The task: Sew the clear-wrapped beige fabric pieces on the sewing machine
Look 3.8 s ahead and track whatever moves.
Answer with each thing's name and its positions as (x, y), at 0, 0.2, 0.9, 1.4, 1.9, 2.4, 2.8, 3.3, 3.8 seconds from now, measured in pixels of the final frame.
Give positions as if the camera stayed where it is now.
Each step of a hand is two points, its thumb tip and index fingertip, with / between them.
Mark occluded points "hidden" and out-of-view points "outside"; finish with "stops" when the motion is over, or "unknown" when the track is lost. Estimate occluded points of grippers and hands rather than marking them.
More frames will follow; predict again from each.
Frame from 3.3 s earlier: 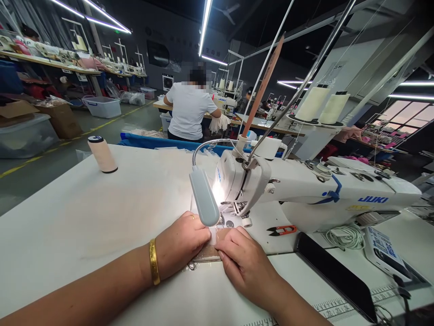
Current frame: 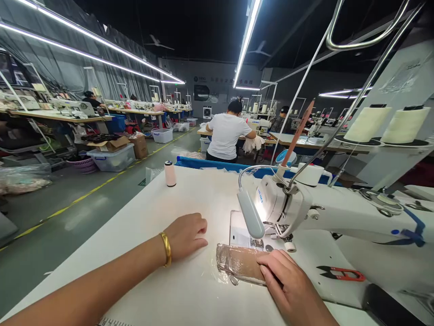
clear-wrapped beige fabric piece: (243, 264) (243, 263) (249, 262) (258, 263) (258, 260) (255, 261) (264, 264) (256, 259) (251, 257)
right hand: (265, 265)/(258, 271) (266, 264)/(260, 272) (268, 269)/(258, 263) (263, 272)/(268, 270) (274, 250)/(281, 262) (271, 263)/(275, 268) (277, 282)/(258, 251) (276, 247)/(282, 259) (274, 272)/(267, 268)

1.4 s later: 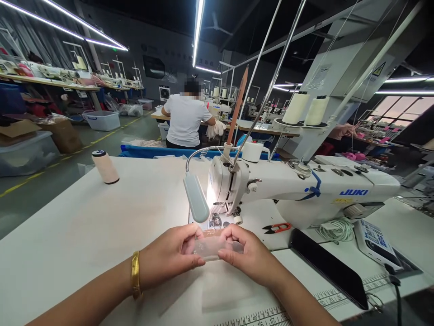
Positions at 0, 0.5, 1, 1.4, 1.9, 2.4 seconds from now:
left hand: (206, 258)/(200, 249) (200, 235)/(184, 245) (195, 227)/(185, 241) (215, 273)/(214, 278) (198, 231)/(195, 231) (205, 223)/(191, 241)
right hand: (216, 254)/(222, 250) (227, 229)/(233, 238) (225, 242)/(229, 245) (224, 262)/(213, 236) (229, 227)/(235, 235) (224, 252)/(219, 249)

